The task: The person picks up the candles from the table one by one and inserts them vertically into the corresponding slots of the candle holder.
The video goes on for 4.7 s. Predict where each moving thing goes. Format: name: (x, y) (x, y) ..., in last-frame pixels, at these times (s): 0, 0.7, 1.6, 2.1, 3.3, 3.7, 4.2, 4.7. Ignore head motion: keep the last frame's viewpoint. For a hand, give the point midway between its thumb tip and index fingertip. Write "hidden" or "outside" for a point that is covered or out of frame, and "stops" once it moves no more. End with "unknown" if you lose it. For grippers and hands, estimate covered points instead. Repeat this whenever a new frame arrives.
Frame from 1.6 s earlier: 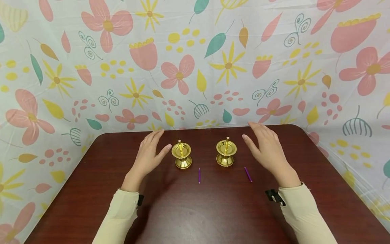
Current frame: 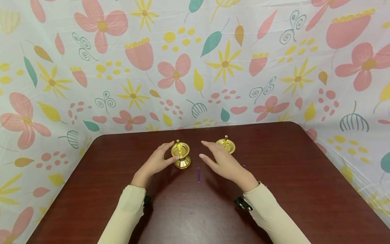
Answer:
thin purple candle: (199, 175) (199, 175) (199, 175) (197, 172) (194, 156) (195, 148) (192, 142) (185, 135)
right hand: (207, 149) (200, 159) (203, 171) (204, 173) (202, 156) (201, 150) (199, 143) (191, 135)

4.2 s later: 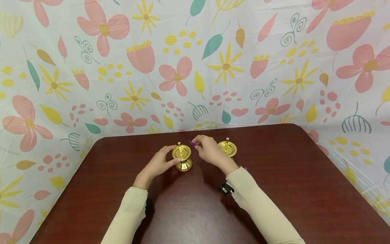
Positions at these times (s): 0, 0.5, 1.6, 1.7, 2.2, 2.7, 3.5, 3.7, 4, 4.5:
thin purple candle: (193, 144) (186, 137) (178, 137) stops
left hand: (185, 153) (185, 153) (185, 153) (185, 153) (185, 153) (184, 152) (180, 149) (181, 150) (187, 150) (208, 148)
right hand: (200, 145) (192, 137) (185, 138) (185, 138) (184, 139) (185, 139) (193, 143) (196, 143) (203, 142) (217, 138)

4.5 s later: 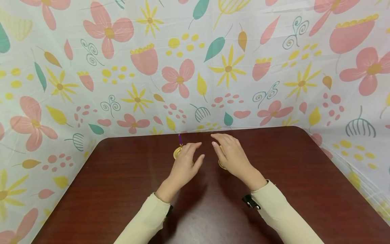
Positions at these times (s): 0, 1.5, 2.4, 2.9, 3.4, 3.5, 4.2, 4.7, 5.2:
thin purple candle: (250, 175) (250, 175) (251, 179) (248, 173) (246, 162) (245, 157) (236, 137) (232, 132) (229, 134)
left hand: (209, 149) (232, 149) stops
right hand: (218, 140) (252, 149) (255, 175) (257, 174) (255, 164) (254, 160) (244, 138) (240, 130) (236, 132)

